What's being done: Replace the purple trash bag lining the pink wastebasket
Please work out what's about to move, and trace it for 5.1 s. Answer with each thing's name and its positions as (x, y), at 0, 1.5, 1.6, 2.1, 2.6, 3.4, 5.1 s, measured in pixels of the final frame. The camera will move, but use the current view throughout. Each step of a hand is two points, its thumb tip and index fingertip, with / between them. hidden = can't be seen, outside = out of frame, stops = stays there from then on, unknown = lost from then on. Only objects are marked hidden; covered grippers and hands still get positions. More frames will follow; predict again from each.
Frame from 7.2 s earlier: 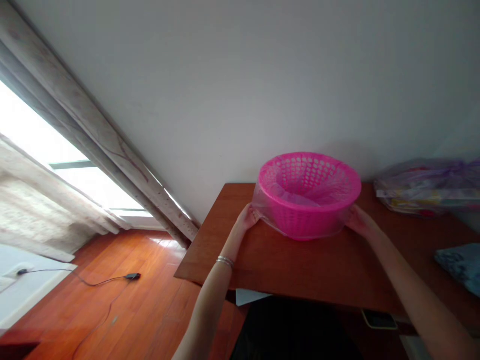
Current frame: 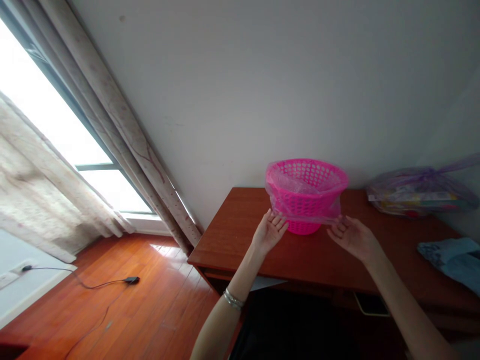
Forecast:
empty purple trash bag: (305, 195) (307, 184) (307, 184) (307, 185) (307, 184) (307, 181) (304, 175)
left hand: (271, 211)/(276, 212) (261, 193)/(260, 192) (263, 194)/(261, 192) (273, 196)/(272, 195) (269, 195)/(270, 194) (260, 166)/(260, 169) (265, 166)/(266, 164)
right hand: (343, 220)/(342, 217) (355, 202)/(358, 192) (352, 201)/(354, 190) (347, 193)/(346, 190) (350, 190)/(349, 189) (358, 177)/(360, 177) unknown

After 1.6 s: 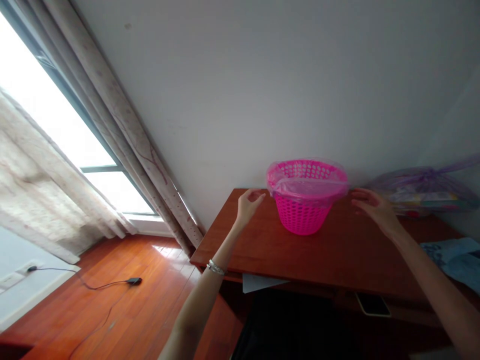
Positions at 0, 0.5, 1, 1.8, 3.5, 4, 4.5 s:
empty purple trash bag: (307, 185) (308, 186) (308, 185) (308, 182) (305, 177) (305, 168) (314, 151)
left hand: (265, 195)/(262, 193) (274, 197)/(274, 196) (270, 196)/(271, 195) (261, 167)/(262, 170) (266, 168)/(267, 166) (259, 150)/(261, 152) (253, 124)/(252, 131)
right hand: (352, 202)/(354, 191) (348, 194)/(347, 190) (350, 190)/(349, 190) (359, 178)/(360, 178) unknown

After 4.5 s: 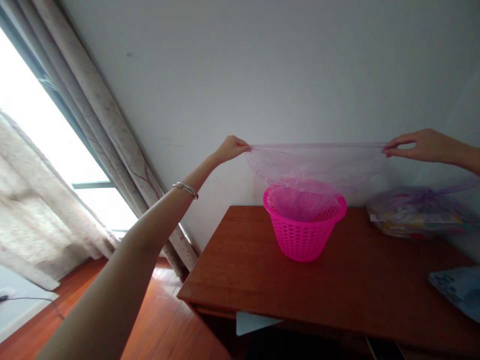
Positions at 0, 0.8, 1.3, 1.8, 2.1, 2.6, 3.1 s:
empty purple trash bag: (311, 174) (316, 157) outside hidden (478, 292) outside (421, 317)
left hand: (248, 148)/(247, 154) (247, 122)/(245, 123) outside unknown
right hand: (386, 154)/(384, 152) (406, 114)/(416, 104) unknown

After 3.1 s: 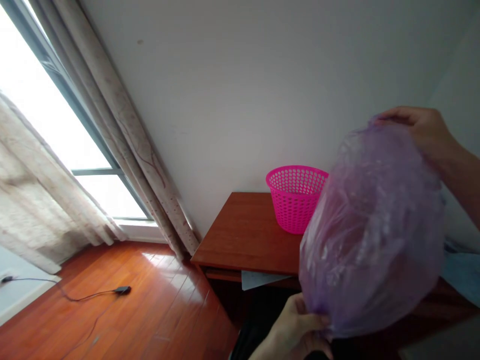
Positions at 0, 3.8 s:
empty purple trash bag: (373, 230) (417, 197)
left hand: (332, 323)/(333, 306) (284, 276)/(283, 273)
right hand: (374, 124)/(374, 118) (434, 216)/(422, 202)

